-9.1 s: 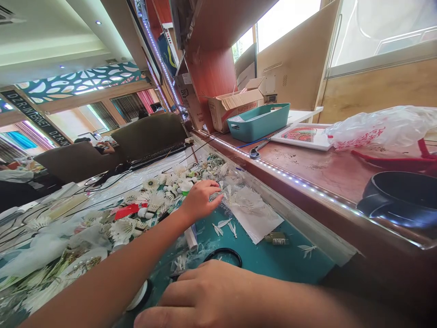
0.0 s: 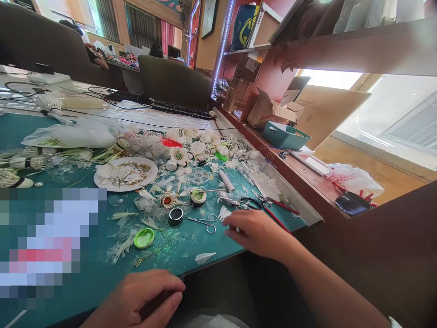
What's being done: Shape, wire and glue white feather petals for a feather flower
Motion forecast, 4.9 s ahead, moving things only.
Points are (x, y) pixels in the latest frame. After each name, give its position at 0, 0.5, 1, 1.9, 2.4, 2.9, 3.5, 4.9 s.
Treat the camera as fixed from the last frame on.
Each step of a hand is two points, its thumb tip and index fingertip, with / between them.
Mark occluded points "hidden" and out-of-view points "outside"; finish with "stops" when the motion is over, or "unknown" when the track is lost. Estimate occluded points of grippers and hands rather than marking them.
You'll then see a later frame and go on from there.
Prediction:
black scissors: (246, 203) (243, 204) (246, 193) (257, 195) (263, 193) (262, 192) stops
translucent plastic sheet: hidden hidden hidden (145, 144) (145, 144) (145, 144) (162, 141) (154, 99)
right hand: (227, 231)/(224, 230) (246, 213)/(244, 205) (245, 198)/(245, 192) (244, 191)/(247, 179) (250, 186)/(253, 177) unknown

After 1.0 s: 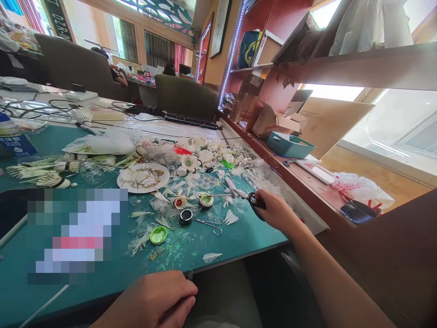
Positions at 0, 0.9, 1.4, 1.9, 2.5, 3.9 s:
black scissors: (251, 198) (262, 200) (267, 198) stops
translucent plastic sheet: hidden (163, 152) (163, 152) (163, 152) (177, 149) (173, 114)
left hand: (186, 298)/(197, 305) (180, 191)/(180, 181) (183, 180)/(182, 174) (184, 180)/(183, 176) (189, 162)/(186, 159) (174, 102)/(169, 104)
right hand: (250, 203)/(250, 197) (249, 195)/(252, 184) (255, 191)/(258, 183) unknown

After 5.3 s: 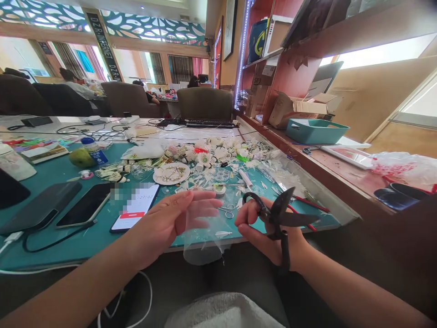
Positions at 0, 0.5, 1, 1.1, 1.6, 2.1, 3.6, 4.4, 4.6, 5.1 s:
black scissors: (274, 221) (254, 210) (252, 207) (250, 204) (250, 202) (253, 195) (260, 204) (271, 193) (275, 188) (266, 197)
translucent plastic sheet: (205, 228) (194, 215) (191, 205) (189, 204) (182, 191) (174, 191) (208, 223) (249, 242) (240, 239) (248, 261)
left hand: (195, 190)/(214, 194) (172, 179)/(193, 180) (162, 175)/(184, 173) (162, 176)/(184, 173) (161, 174)/(180, 169) (153, 170)/(174, 164) (185, 188)/(206, 190) (221, 225)/(220, 231) (206, 238)/(208, 249) (217, 247)/(222, 211)
right hand: (237, 227)/(253, 229) (230, 219)/(242, 219) (230, 218)/(235, 218) (232, 218)/(233, 218) (240, 206)/(230, 221) (240, 198)/(238, 210) (233, 224)/(245, 219) (256, 215)/(262, 214) (262, 206)/(268, 206) (257, 227)/(261, 224)

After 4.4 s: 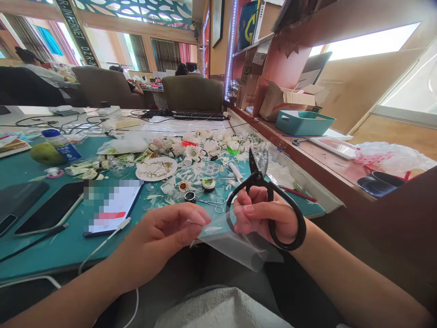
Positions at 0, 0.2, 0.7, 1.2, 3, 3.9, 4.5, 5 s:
black scissors: (259, 187) (264, 181) (254, 191) (252, 187) (227, 250) (244, 202) (256, 208) (241, 233)
translucent plastic sheet: (236, 241) (226, 240) (232, 266) (233, 254) (184, 227) (195, 220) (199, 215) (195, 210)
left hand: (205, 224)/(205, 230) (188, 240)/(190, 252) (200, 249)/(207, 208) (219, 261)/(224, 225) (178, 192)/(179, 184) (176, 192)/(169, 177) (188, 208)/(183, 198) (193, 207)/(191, 217)
right hand: (243, 211)/(251, 209) (250, 200)/(257, 200) (244, 224)/(249, 219) (236, 207)/(241, 210) (220, 294)/(210, 268) (232, 221)/(207, 211) (233, 233)/(216, 198) (219, 260)/(205, 220)

